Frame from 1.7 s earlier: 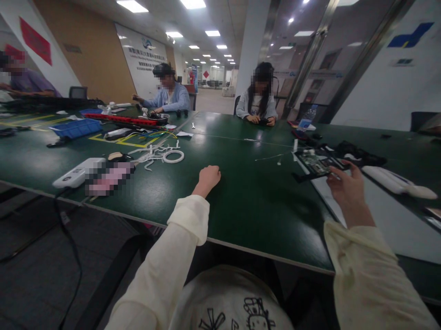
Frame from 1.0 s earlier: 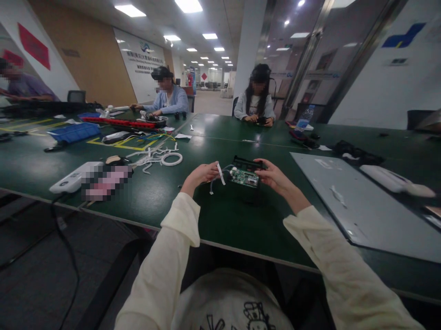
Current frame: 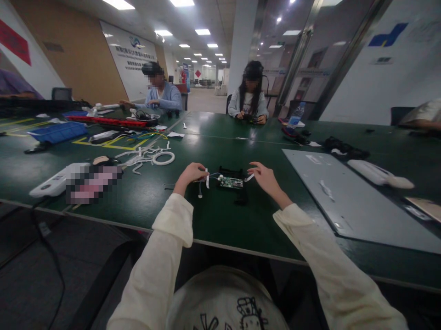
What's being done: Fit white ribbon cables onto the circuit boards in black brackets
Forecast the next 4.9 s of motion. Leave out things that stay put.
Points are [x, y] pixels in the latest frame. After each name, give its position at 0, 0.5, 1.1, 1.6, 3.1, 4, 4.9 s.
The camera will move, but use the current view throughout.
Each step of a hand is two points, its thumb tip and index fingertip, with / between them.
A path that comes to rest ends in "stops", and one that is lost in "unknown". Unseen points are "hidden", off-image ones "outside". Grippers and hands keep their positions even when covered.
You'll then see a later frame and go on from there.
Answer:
white ribbon strip: [249, 178] [251, 177] [259, 172] [253, 174] [245, 169] [244, 167] [245, 174]
left hand: [208, 175]/[207, 173] [235, 168]/[235, 164] [248, 179]/[243, 165] [246, 176]/[248, 175] [234, 164]/[234, 168] [228, 165]/[232, 158] [247, 180]/[245, 174]
right hand: [254, 171]/[249, 164] [255, 173]/[247, 168] [262, 172]/[257, 172] [253, 176]/[248, 175] [249, 175]/[248, 177] [246, 174]/[244, 175] [256, 174]/[257, 181]

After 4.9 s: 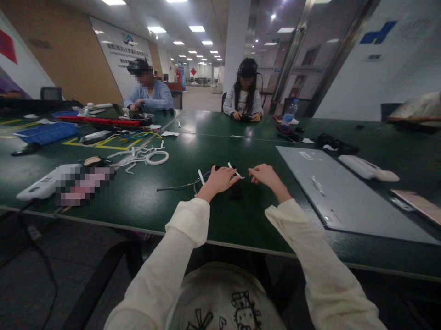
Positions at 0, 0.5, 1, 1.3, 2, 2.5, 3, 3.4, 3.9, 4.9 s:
circuit board in black bracket: [229, 182] [229, 181] [228, 182] [228, 182] [231, 183] [231, 183] [231, 183] [229, 181] [228, 181] [220, 167]
gray metal panel: [342, 192] [342, 192] [342, 192] [342, 192] [342, 192] [342, 192] [342, 192] [342, 192] [341, 191] [299, 180]
white ribbon strip: [236, 171] [236, 171] [236, 171] [236, 171] [236, 171] [236, 171] [236, 171] [236, 171] [236, 171] [226, 152]
white ribbon strip: [317, 185] [315, 183] [314, 180] [301, 163] [251, 184] [239, 179] [235, 175] [272, 154] [285, 162] [257, 164]
left hand: [240, 177]/[238, 171] [240, 177]/[238, 170] [239, 177]/[236, 168] [240, 177]/[236, 169] [245, 181]/[240, 187] [239, 177]/[233, 183] [231, 170]/[227, 178] [234, 186]/[232, 173] [231, 187]/[233, 175] [225, 174]/[222, 160]

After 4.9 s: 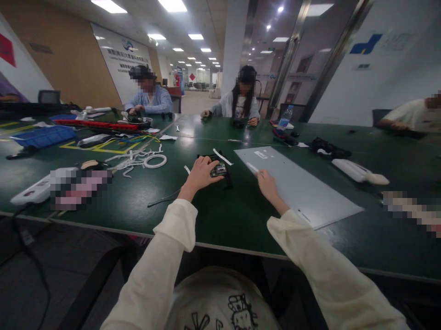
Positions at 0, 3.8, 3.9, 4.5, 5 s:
gray metal panel: [293, 183] [220, 187] stops
white ribbon strip: [222, 157] [224, 172] stops
white ribbon strip: [252, 168] [211, 202] [212, 202] [210, 202] [211, 199]
dark-framed eyeglasses: hidden hidden [117, 212] [137, 194] [122, 191]
right hand: [258, 173]/[256, 175] [215, 212]/[214, 210] [215, 212]/[213, 210] stops

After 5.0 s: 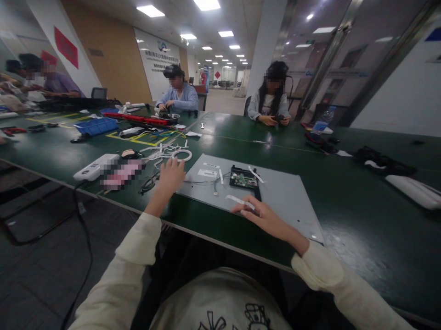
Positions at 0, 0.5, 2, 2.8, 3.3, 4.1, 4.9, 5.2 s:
circuit board in black bracket: [244, 181] [247, 181] [257, 185] stops
white ribbon strip: [239, 201] [284, 171] [285, 173] [285, 172] [285, 169] [270, 177] stops
left hand: [184, 173]/[185, 162] [251, 186]/[247, 173] [264, 190]/[258, 177] [273, 180]/[265, 174] [271, 182]/[265, 174] [272, 186]/[264, 174] [265, 176]/[263, 177] [266, 178]/[262, 177]
right hand: [242, 212]/[240, 210] [281, 183]/[285, 179] [283, 184]/[288, 177] [284, 184]/[288, 177] [281, 183]/[284, 172] [274, 189]/[270, 178] [275, 190]/[270, 183] [276, 192]/[271, 185]

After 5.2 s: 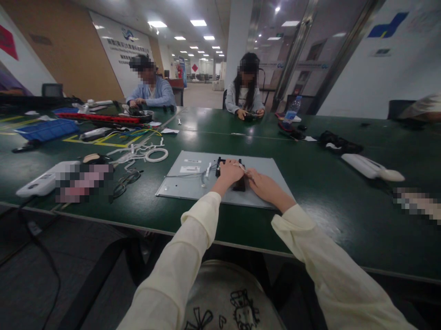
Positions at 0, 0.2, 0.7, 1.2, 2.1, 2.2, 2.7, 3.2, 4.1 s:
white ribbon strip: [245, 170] [251, 169] [245, 173] [244, 179] [244, 182] stops
left hand: [242, 168]/[239, 168] [241, 165]/[239, 165] [243, 164]/[239, 174] [238, 178]/[236, 184] [236, 181]/[231, 180] [235, 181]/[230, 180] [215, 159]/[215, 162] [210, 164]/[211, 162] [207, 165]/[210, 165]
right hand: [251, 181]/[246, 175] [251, 176]/[250, 170] [249, 173]/[250, 181] [245, 176]/[250, 184] [253, 180]/[258, 175] [256, 180]/[258, 174] [253, 176]/[254, 170] [246, 178]/[243, 170] [233, 189]/[228, 175]

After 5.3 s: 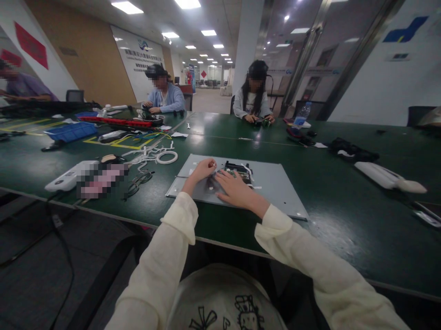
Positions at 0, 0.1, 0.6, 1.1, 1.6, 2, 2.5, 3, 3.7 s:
circuit board in black bracket: [238, 174] [238, 174] [238, 174] [238, 174] [238, 174] [238, 174] [238, 174] [238, 174] [303, 174]
gray metal panel: [235, 184] [235, 184] [235, 184] [235, 184] [235, 184] [235, 184] [235, 184] [235, 184] [312, 187]
white ribbon strip: [256, 188] [256, 188] [256, 188] [256, 188] [256, 188] [256, 188] [256, 188] [256, 188] [322, 177]
left hand: [216, 167]/[216, 168] [216, 167]/[216, 168] [214, 169]/[216, 169] [214, 169]/[217, 169] [215, 170]/[216, 171] [216, 177]/[216, 171] [214, 178]/[217, 169] [210, 164]/[212, 157] [212, 167]/[215, 164]
right hand: [217, 194]/[214, 179] [214, 191]/[213, 178] [215, 190]/[212, 186] [216, 190]/[212, 187] [216, 190]/[212, 189] [216, 191]/[213, 190] [213, 194]/[209, 179] [213, 200]/[204, 188] [261, 167]/[261, 163]

